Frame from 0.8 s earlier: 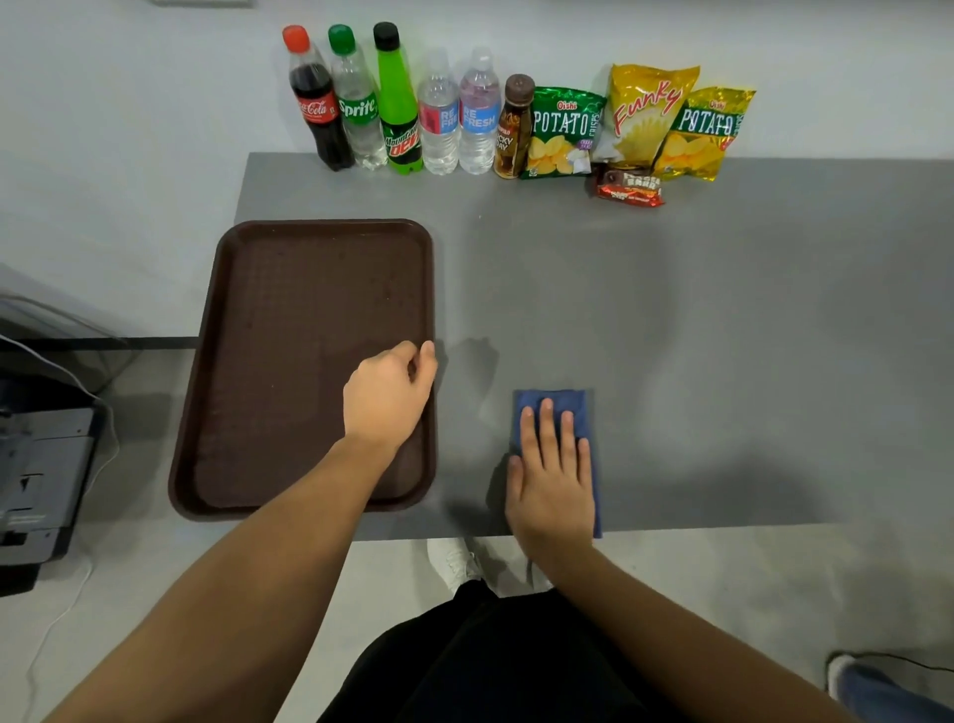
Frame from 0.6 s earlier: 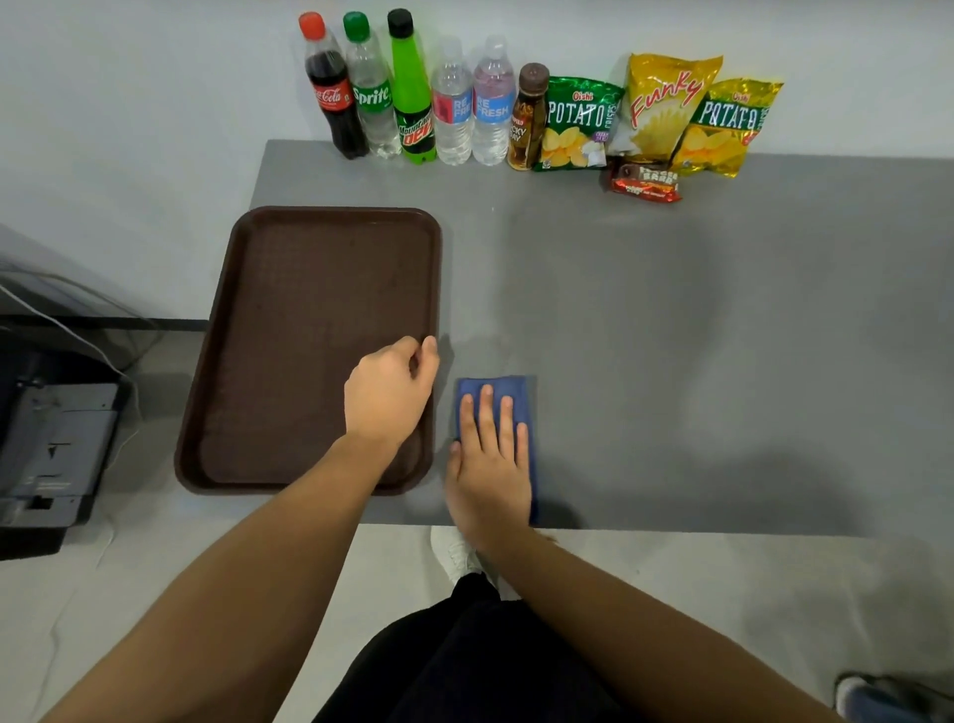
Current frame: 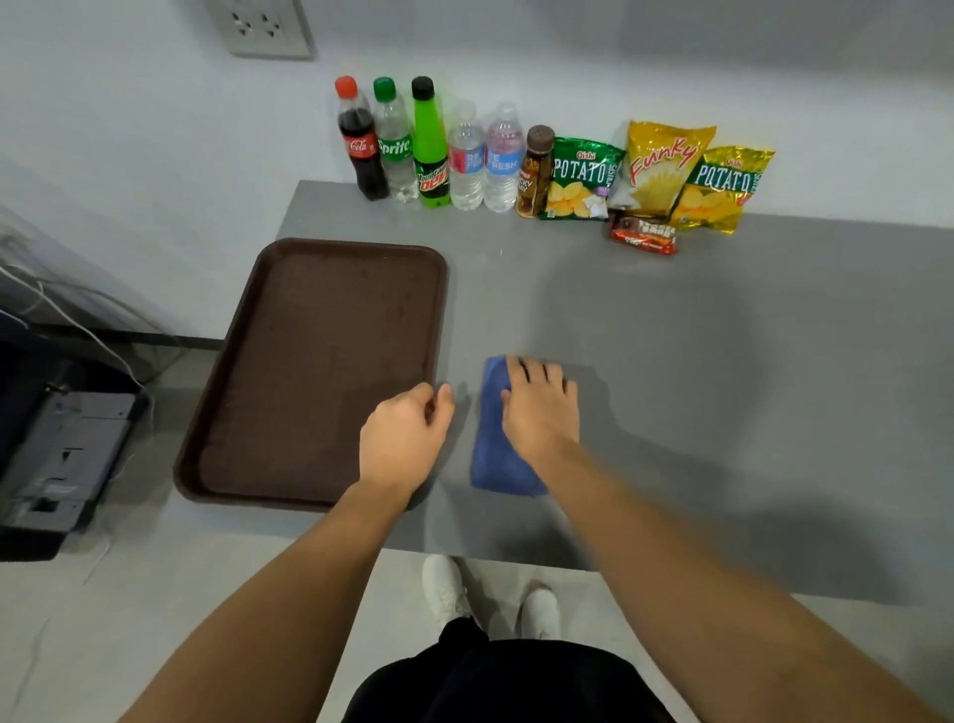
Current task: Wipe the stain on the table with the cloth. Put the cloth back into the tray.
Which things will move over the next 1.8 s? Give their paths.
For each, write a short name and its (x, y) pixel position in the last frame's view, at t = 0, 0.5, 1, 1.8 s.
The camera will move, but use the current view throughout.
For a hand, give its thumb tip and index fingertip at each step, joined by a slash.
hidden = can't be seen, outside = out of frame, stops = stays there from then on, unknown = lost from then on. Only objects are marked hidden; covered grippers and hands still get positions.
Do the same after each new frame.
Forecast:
blue folded cloth: (511, 426) (514, 429) (483, 378) (345, 466)
left hand: (443, 390)/(425, 425) (494, 432)/(471, 396) (447, 408)/(446, 408) (315, 438)/(309, 426)
right hand: (506, 392)/(516, 358) (517, 381)/(516, 366) (515, 347)/(522, 338) (383, 467)/(406, 430)

